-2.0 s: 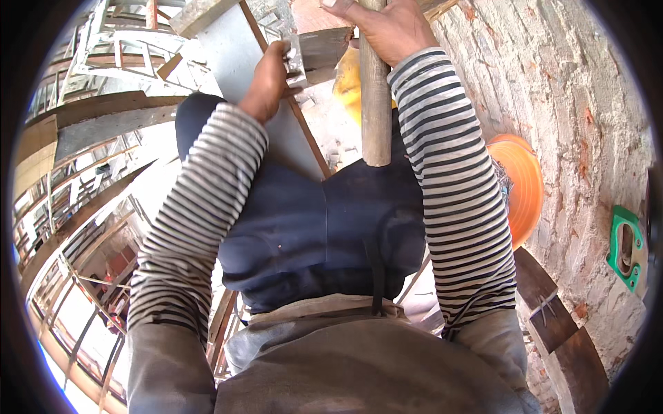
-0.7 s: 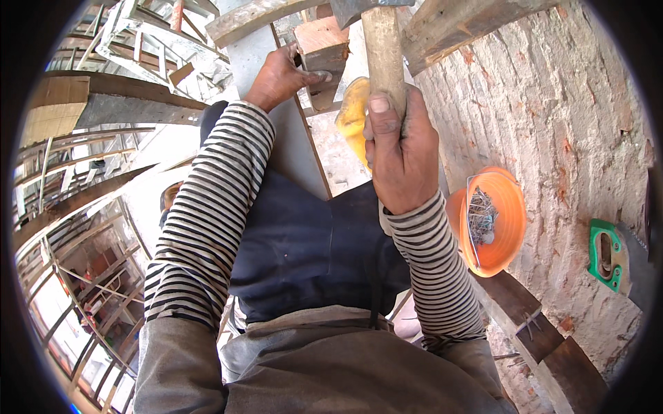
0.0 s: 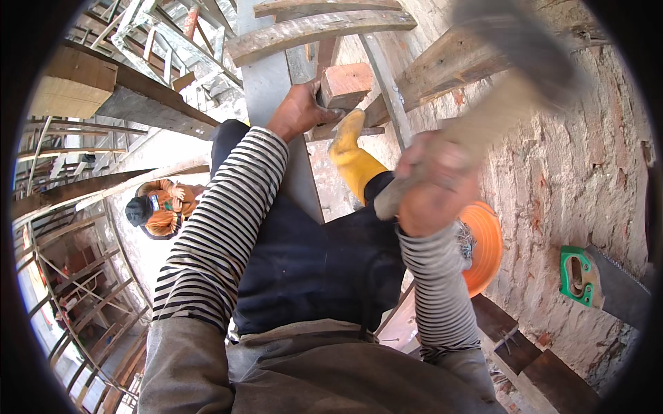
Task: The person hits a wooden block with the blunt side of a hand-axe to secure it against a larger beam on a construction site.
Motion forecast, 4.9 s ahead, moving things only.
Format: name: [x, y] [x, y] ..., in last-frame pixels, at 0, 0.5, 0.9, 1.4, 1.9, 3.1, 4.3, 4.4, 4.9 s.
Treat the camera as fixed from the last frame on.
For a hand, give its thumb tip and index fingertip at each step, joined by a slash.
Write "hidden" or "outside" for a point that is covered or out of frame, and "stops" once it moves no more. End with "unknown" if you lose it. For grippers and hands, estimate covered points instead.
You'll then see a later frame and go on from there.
hand-axe with wooden handle: [482, 126] [407, 126] [454, 144] [401, 132] [381, 130] [405, 126] [375, 116] [385, 119] [408, 126]
notched reddish wooden block: [342, 93] [333, 95] [341, 94] [333, 97] [344, 101] [322, 83] [338, 94] [338, 95] [345, 100]
left hand: [338, 115]/[331, 91] [335, 118]/[330, 90] [339, 119]/[333, 91] [336, 121]/[333, 92] [344, 125]/[340, 92] [327, 102]/[324, 81] [337, 118]/[336, 88] stops
right hand: [442, 141]/[434, 120] [414, 116]/[390, 134] [409, 161]/[418, 140] [403, 127]/[380, 149] [380, 149]/[385, 150] [395, 150]/[387, 147] [363, 135]/[379, 124] [369, 132]/[371, 130] [403, 132]/[389, 144]

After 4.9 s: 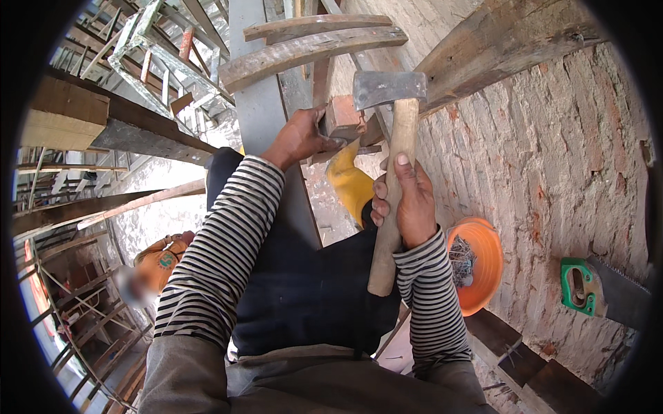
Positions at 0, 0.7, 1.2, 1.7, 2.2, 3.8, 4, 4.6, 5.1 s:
hand-axe with wooden handle: [402, 150] [455, 166] [401, 156] [398, 153] [383, 145] [395, 152] [398, 152] [386, 150] [405, 145]
right hand: [397, 158]/[384, 170] [404, 200]/[405, 179] [393, 163]/[379, 175] [383, 178]/[395, 164] [375, 168]/[379, 169] [386, 183]/[394, 172] [388, 161]/[382, 173] [370, 167]/[375, 166] [395, 150]/[387, 164]

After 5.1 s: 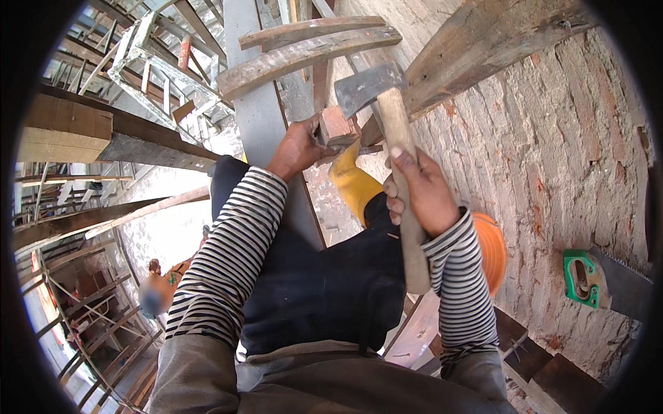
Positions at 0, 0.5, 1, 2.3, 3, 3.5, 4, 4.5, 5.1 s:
hand-axe with wooden handle: [400, 145] [397, 156] [382, 164] [401, 166] [400, 154] [383, 156] [414, 167] [387, 164] [414, 162]
right hand: [390, 151]/[383, 164] [382, 185]/[389, 179] [369, 183]/[374, 181] [393, 177]/[384, 189] [388, 165]/[379, 177] [371, 182]/[385, 173] [385, 190]/[389, 180] [378, 193]/[379, 187] [406, 179]/[390, 184]

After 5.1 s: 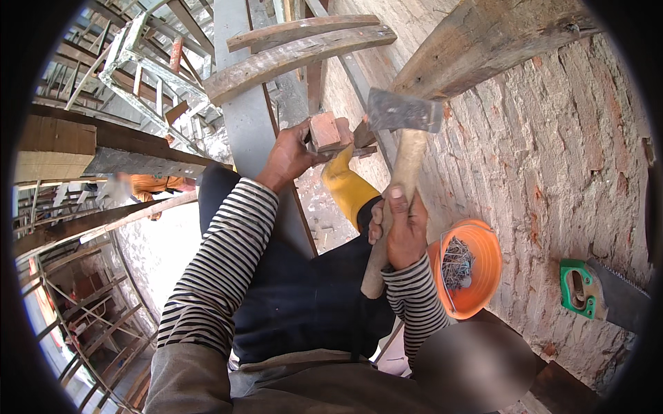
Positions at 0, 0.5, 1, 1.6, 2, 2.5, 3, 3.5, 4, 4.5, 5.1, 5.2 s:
hand-axe with wooden handle: [406, 171] [371, 175] [364, 170] [412, 185] [371, 186] [349, 190] [386, 179] [367, 186] [349, 186] [389, 178] [349, 191] [349, 183]
notched reddish wooden block: [329, 136] [315, 142] [293, 145] [303, 152] [306, 151] [291, 150] [302, 153] [300, 151] [290, 152] [291, 149] stops
left hand: [332, 159]/[327, 126] [322, 165]/[322, 138] [304, 165]/[308, 142] [306, 168]/[310, 147] [308, 164]/[314, 148] [311, 163]/[310, 150] [309, 159]/[310, 148] [309, 166]/[310, 152] [311, 161]/[315, 143] [299, 164]/[301, 150] [308, 163]/[311, 150] [302, 167]/[306, 152]
right hand: [397, 189]/[381, 193] [361, 193]/[358, 196] [346, 195]/[355, 187] [358, 204]/[374, 182] [345, 208]/[359, 186] [333, 213]/[348, 190] [346, 217]/[366, 186] [340, 211]/[354, 187] [338, 214]/[352, 189] [350, 217]/[369, 187] [337, 215]/[354, 190] [331, 223]/[343, 197]

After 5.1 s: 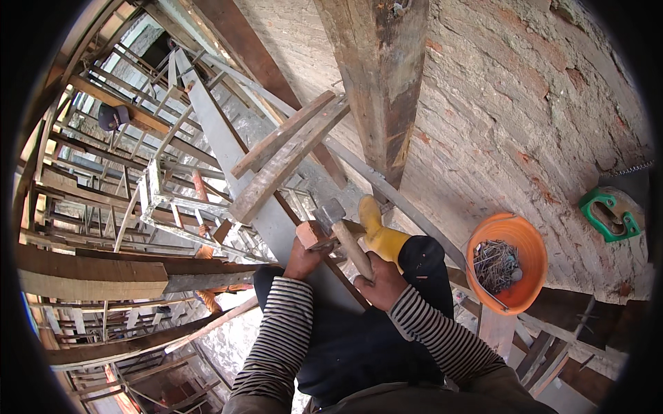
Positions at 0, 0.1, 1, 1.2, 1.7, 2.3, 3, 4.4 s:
hand-axe with wooden handle: [357, 254] [353, 248] [451, 272] [450, 278] [445, 281] [436, 279] [407, 271] [358, 241]
notched reddish wooden block: [316, 236] [317, 236] [281, 225] [270, 245] [257, 276] [174, 264] [316, 226] [315, 219]
left hand: [331, 243]/[329, 232] [328, 247]/[326, 235] [290, 234]/[270, 204] [262, 272]/[254, 212] [193, 326]/[213, 218] [169, 338]/[159, 232] [332, 230]/[306, 213] [331, 234]/[308, 212]
right hand: [355, 275]/[361, 250] [351, 282]/[355, 259] [434, 291]/[442, 281] [431, 302]/[441, 290] [414, 317]/[431, 296] [413, 313]/[425, 298] [389, 307]/[399, 291] [349, 270]/[360, 265]

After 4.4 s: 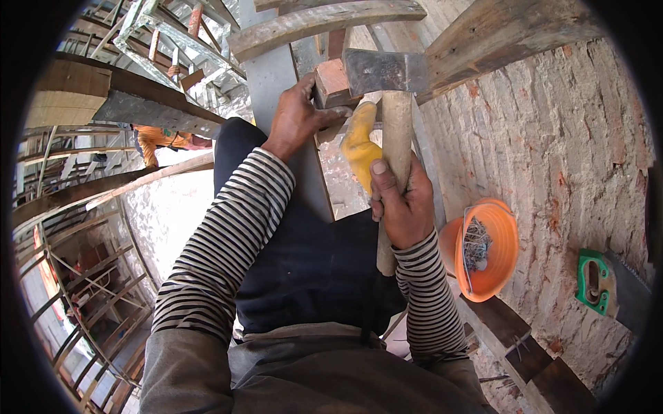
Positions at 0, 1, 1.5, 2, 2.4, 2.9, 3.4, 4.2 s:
hand-axe with wooden handle: [397, 138] [386, 140] [405, 138] [402, 145] [392, 148] [409, 155] [399, 148] [389, 149]
right hand: [371, 164]/[377, 167] [368, 170]/[377, 161] [380, 166]/[377, 161] [380, 171]/[386, 160] [373, 174]/[384, 156] [391, 161]/[386, 163] [378, 168]/[389, 159] [370, 163]/[382, 154]

